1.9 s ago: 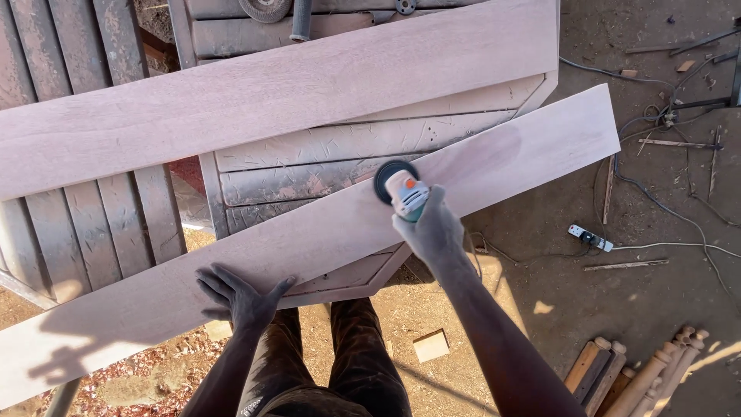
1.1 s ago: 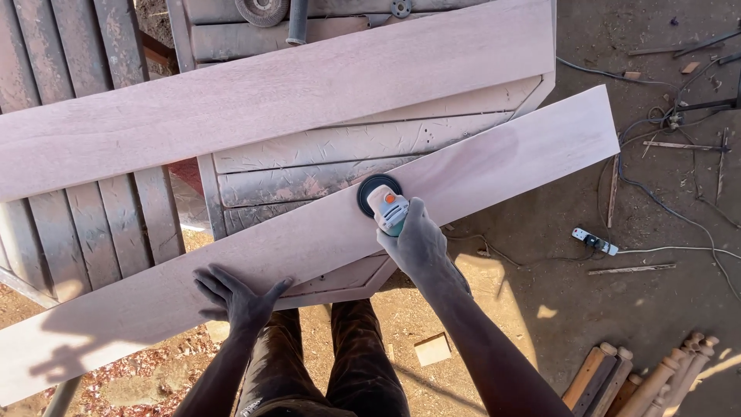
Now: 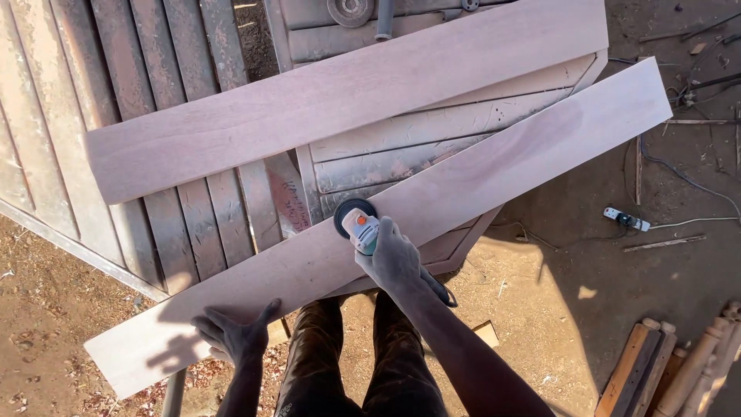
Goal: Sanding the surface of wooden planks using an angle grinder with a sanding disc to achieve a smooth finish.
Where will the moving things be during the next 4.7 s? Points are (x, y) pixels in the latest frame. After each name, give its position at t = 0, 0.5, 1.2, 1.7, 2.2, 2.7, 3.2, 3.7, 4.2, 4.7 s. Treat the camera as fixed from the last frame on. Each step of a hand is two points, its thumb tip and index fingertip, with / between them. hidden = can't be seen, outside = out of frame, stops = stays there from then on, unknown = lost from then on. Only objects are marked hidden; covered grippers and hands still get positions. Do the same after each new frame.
angle grinder with sanding disc: (367, 235) (508, 174) (482, 192) (509, 201) (474, 238) (449, 231) (491, 185) (325, 257) (410, 209) (352, 258)
long pale wooden plank: (391, 221) (391, 221) (391, 221) (391, 221) (391, 221) (391, 221) (391, 221) (406, 215) (412, 207) (404, 211)
left hand: (279, 302)/(203, 311) (280, 304)/(204, 312) (279, 306)/(204, 313) (280, 307)/(203, 314) (281, 307)/(204, 315) (282, 308)/(204, 315) (175, 339)/(130, 368) (160, 344)/(105, 362) (189, 326)/(125, 343) (185, 327)/(118, 346)
right hand: (360, 250)/(384, 231) (485, 184)/(518, 182) (460, 207)/(493, 200) (487, 213)/(521, 207) (457, 252)/(487, 239) (434, 248)/(461, 230) (474, 198)/(504, 192) (317, 274)/(338, 251) (392, 223)/(427, 207) (338, 276)/(366, 256)

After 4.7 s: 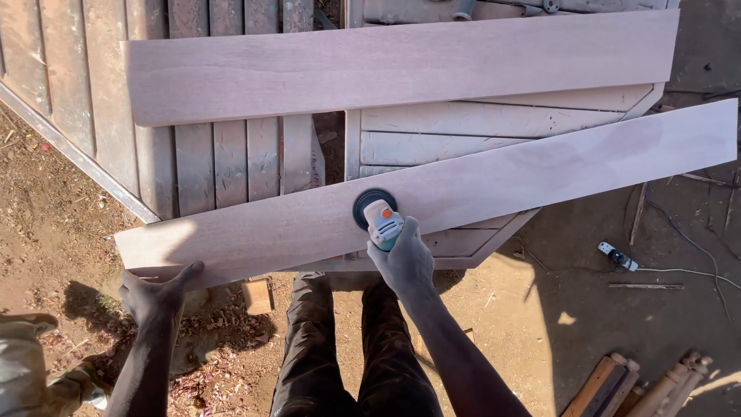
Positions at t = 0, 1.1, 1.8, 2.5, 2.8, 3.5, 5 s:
angle grinder with sanding disc: (386, 229) (493, 239) (455, 214) (258, 234) (330, 210) (363, 210) (443, 241)
long pale wooden plank: (431, 197) (440, 195) (445, 192) (435, 195) (447, 192) (484, 179) (472, 184)
left hand: (201, 266)/(123, 273) (203, 268)/(144, 273) (203, 265)/(132, 274) (192, 264)/(153, 270) (195, 264)/(157, 271) (226, 256)/(180, 257) (221, 259)/(180, 262)
right hand: (369, 245)/(400, 230) (469, 246)/(502, 248) (433, 225)/(472, 216) (252, 252)/(274, 225) (317, 228)/(346, 209) (348, 225)/(380, 210) (418, 248)/(458, 244)

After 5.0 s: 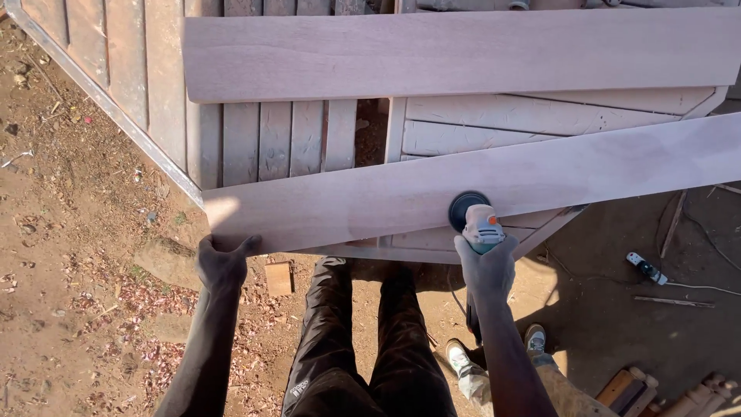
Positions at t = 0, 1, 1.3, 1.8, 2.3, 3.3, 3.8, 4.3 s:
angle grinder with sanding disc: (484, 234) (291, 250) (259, 257) (261, 253) (294, 243) (423, 235) (278, 220) (289, 206)
long pale wooden plank: (512, 180) (446, 195) (419, 197) (417, 195) (415, 197) (452, 191) (464, 188) (446, 188)
left hand: (258, 236)/(219, 236) (171, 238)/(232, 240) (166, 231)/(232, 239) (168, 232)/(233, 239) (159, 233)/(227, 236) (222, 246)/(221, 239) (249, 249)/(247, 239) (231, 248)/(230, 230)
right hand: (458, 239)/(499, 238) (282, 270)/(306, 236) (254, 278)/(271, 241) (254, 275)/(274, 237) (279, 264)/(309, 233) (391, 239)/(439, 237) (262, 241)/(296, 211) (277, 227)/(308, 200)

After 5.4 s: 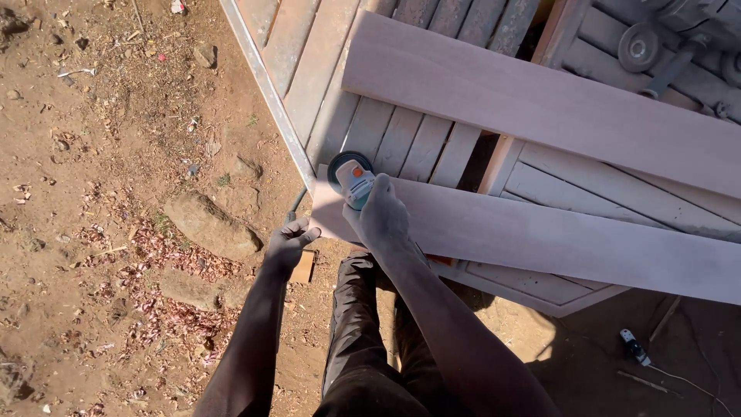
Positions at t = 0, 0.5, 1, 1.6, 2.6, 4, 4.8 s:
angle grinder with sanding disc: (359, 189) (571, 241) (466, 226) (627, 276) (533, 260) (522, 261) (370, 247)
long pale wooden plank: (567, 244) (585, 247) (590, 247) (598, 249) (605, 249) (590, 247) (541, 238)
left hand: (324, 234)/(321, 227) (306, 238)/(303, 228) (311, 233)/(306, 223) (309, 234)/(312, 227) (440, 245)/(374, 190) (336, 217)/(292, 203) (242, 199)/(303, 210)
right hand: (347, 205)/(374, 189) (545, 240)/(581, 251) (451, 233)/(478, 230) (607, 271)/(633, 285) (520, 270)/(551, 263) (505, 266)/(539, 263) (363, 262)/(386, 234)

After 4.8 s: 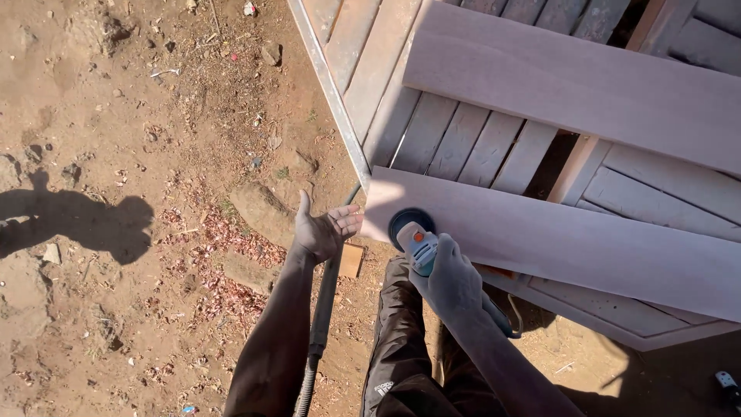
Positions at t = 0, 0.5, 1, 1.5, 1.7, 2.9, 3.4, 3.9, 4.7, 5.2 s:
angle grinder with sanding disc: (421, 251) (394, 229) (454, 203) (624, 275) (533, 270) (558, 290) (520, 285) (510, 298) (457, 283) (488, 274)
long pale wooden plank: (625, 257) (623, 251) (691, 270) (679, 263) (674, 266) (712, 270) (708, 273) (703, 273) (677, 268) (687, 270)
left hand: (297, 193)/(355, 207) (291, 197)/(358, 210) (372, 218)/(374, 208) (387, 224)/(372, 215) (386, 221)/(371, 216) (415, 234)/(403, 238) (418, 235)/(405, 236) (418, 235)/(404, 238) (411, 174)/(412, 181) (408, 153)/(410, 173)
right hand: (413, 267)/(440, 239) (387, 247)/(411, 218) (442, 220)/(472, 202) (592, 273)/(640, 284) (511, 277)/(551, 274) (533, 293)/(576, 292) (503, 296)/(543, 284) (493, 306)/(532, 301) (439, 295)/(478, 283) (467, 283)/(510, 277)

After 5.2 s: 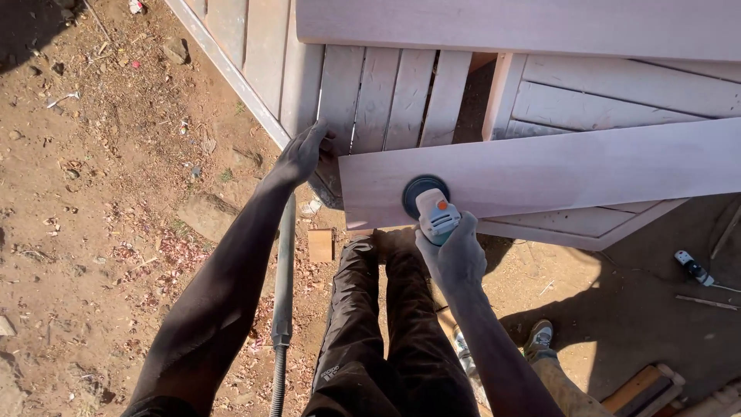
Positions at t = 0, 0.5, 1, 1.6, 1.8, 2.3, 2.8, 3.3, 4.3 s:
angle grinder with sanding disc: (439, 220) (466, 215) (366, 201) (590, 191) (616, 200) (619, 202) (558, 187) outside outside
long pale wooden plank: (619, 166) (612, 169) (629, 168) (663, 166) (661, 165) (677, 162) (696, 162) outside outside
left hand: (326, 118)/(337, 139) (343, 224)/(339, 214) (358, 229)/(351, 217) (365, 232)/(354, 218) (357, 230)/(335, 209) (454, 215)/(385, 168) (452, 218)/(378, 164) (468, 212)/(402, 158) (535, 213)/(465, 162)
right hand: (421, 234)/(460, 217) (440, 226)/(484, 216) (359, 217)/(387, 192) (558, 198)/(604, 202) (585, 202)/(628, 210) (594, 206)/(632, 211) (540, 198)/(576, 192) outside outside

